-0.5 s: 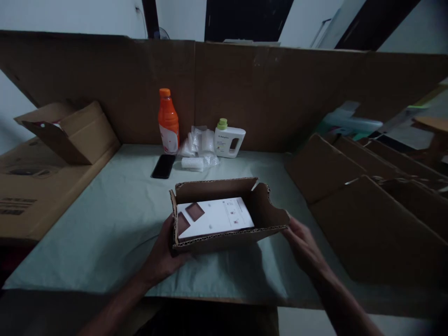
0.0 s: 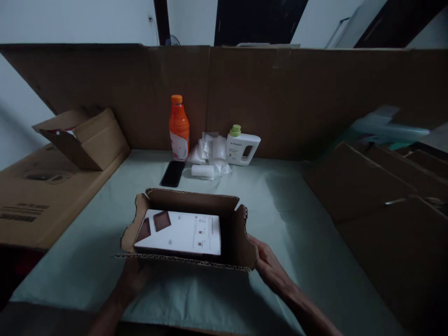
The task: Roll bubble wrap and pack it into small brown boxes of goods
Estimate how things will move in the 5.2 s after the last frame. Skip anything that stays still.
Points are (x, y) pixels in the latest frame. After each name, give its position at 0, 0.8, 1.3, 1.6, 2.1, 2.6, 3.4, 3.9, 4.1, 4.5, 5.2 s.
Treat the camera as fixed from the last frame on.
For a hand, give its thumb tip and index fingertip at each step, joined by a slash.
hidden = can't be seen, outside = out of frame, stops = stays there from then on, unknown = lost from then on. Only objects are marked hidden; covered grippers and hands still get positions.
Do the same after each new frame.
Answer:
small brown box with a white carton: (188, 231) (197, 236) (219, 179) (221, 169) (219, 172) stops
bubble wrap strip: (202, 172) (256, 199) (255, 209) (255, 215) (254, 228) (207, 262) (211, 291) (222, 291) (223, 287) (228, 251) (220, 259)
left hand: (157, 255)/(160, 241) (160, 262)/(161, 246) (195, 200)/(191, 183) (199, 189)/(193, 172) (204, 238)/(193, 212) (201, 265)/(199, 249) (194, 325)/(190, 299) outside/(211, 335) (211, 328)/(215, 328) (214, 312)/(227, 293) (212, 287)/(218, 286)
right hand: (242, 241)/(230, 232) (258, 209)/(260, 211) (248, 188)/(246, 191) unknown

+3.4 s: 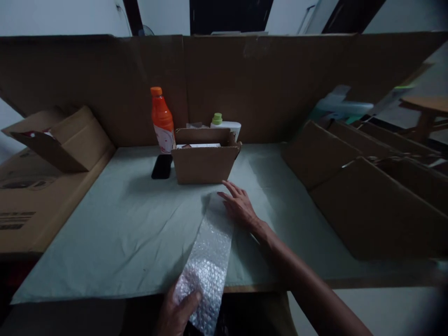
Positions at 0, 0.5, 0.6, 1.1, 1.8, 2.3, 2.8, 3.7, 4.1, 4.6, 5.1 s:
small brown box with a white carton: (205, 158) (205, 158) (205, 158) (205, 158) (205, 158) (205, 158) (205, 158) (205, 158) (205, 158) (208, 157) (199, 193)
bubble wrap strip: (210, 261) (218, 257) (219, 254) (222, 225) (215, 233) (216, 238) (214, 227) (216, 250) (223, 235) (240, 243) (297, 209)
left hand: (197, 288)/(192, 271) (209, 300)/(212, 293) (211, 284)/(215, 286) (212, 274)/(223, 256) (209, 256)/(215, 254) (207, 262)/(213, 247) (200, 240)/(196, 225) (210, 252)/(210, 243) (214, 241)/(218, 236) (193, 154)/(197, 150) (178, 206)/(186, 206)
right hand: (228, 201)/(219, 195) (241, 225)/(227, 210) (249, 272)/(229, 245) (232, 239)/(235, 219) (235, 259)/(229, 248) (228, 259)/(220, 251) (224, 243)/(218, 235) (242, 239)/(228, 226) (232, 244)/(228, 236) (248, 241)/(246, 234) (308, 214)/(303, 205)

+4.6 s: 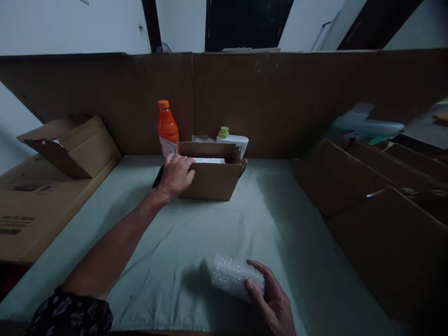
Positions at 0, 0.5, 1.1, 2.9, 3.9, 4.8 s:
small brown box with a white carton: (208, 173) (192, 217) (185, 223) (186, 223) (20, 191) (29, 184)
bubble wrap strip: (237, 277) (305, 251) (229, 224) (214, 218) hidden hidden
left hand: (192, 170)/(197, 165) (167, 233)/(175, 233) (155, 247)/(171, 240) (143, 269)/(134, 246) (15, 214)/outside (58, 214)/(13, 216)
right hand: (247, 276)/(245, 265) (320, 260)/(314, 244) (223, 207)/(229, 210) (207, 247)/(215, 246) (53, 174)/(55, 164) (129, 226)/(119, 223)

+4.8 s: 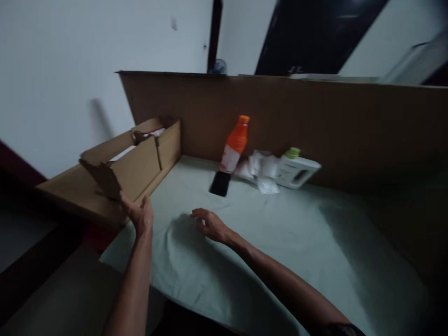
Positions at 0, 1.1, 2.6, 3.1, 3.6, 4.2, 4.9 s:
small brown box with red packets: outside outside (426, 335) (295, 261) (318, 249) (325, 230) (317, 215)
left hand: (147, 198)/(122, 191) (215, 256)/(218, 247) (237, 277)/(236, 260) (258, 292)/(245, 249) (276, 256)/(278, 244) (268, 241)/(269, 216) (263, 196)/(266, 195)
right hand: (199, 226)/(190, 220) outside outside outside/(373, 311) (347, 292)/(345, 294) (337, 267)/(336, 268) (328, 249)/(327, 245)

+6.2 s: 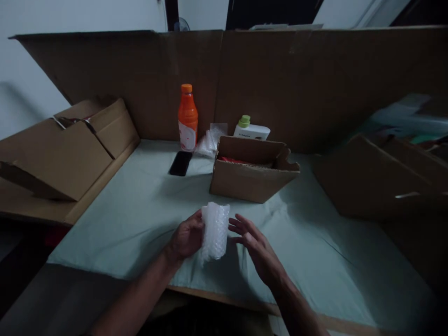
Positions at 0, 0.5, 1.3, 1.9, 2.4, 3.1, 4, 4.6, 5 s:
bubble wrap strip: (214, 231) (201, 229) (183, 228) (208, 242) (207, 241) (204, 244) (224, 245) (219, 241) (220, 241)
bubble wrap strip: (214, 231) (260, 244) (269, 252) (269, 252) (260, 248) (251, 270) (223, 272) (221, 272) (220, 266)
left hand: (204, 224)/(213, 208) (173, 211)/(189, 212) (161, 228)/(155, 210) (193, 286)/(194, 257) (209, 291)/(216, 276) (196, 234)/(193, 237) (219, 231)/(211, 230) (213, 231)/(214, 222) (212, 231)/(214, 222)
right hand: (244, 233)/(236, 216) (267, 238)/(264, 237) (247, 236)/(250, 221) (239, 215)/(238, 203) (277, 247)/(273, 243) (260, 262)/(263, 240) (247, 269)/(246, 248) (245, 278)/(237, 272) (237, 310)/(227, 288)

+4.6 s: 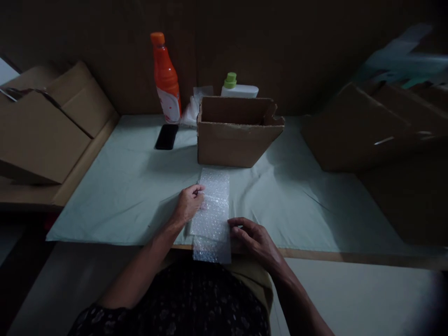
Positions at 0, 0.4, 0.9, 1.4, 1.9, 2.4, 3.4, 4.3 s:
bubble wrap strip: (212, 205) (212, 205) (212, 205) (211, 201) (211, 196) (213, 197) (212, 205) (204, 216)
bubble wrap strip: (211, 226) (210, 221) (210, 220) (210, 209) (210, 202) (211, 202) (210, 206) (201, 214)
left hand: (204, 195)/(205, 188) (203, 196)/(206, 188) (201, 230)/(208, 212) (198, 228)/(207, 227) (199, 224)/(206, 221) (197, 216)/(199, 203) (198, 220)/(202, 206) (203, 219)/(203, 209)
right hand: (233, 228)/(227, 225) (226, 252)/(219, 239) (227, 246)/(223, 239) (239, 239)/(230, 225) (227, 233)/(224, 214) (224, 220)/(226, 205) (224, 220)/(219, 212) (214, 219)/(212, 215)

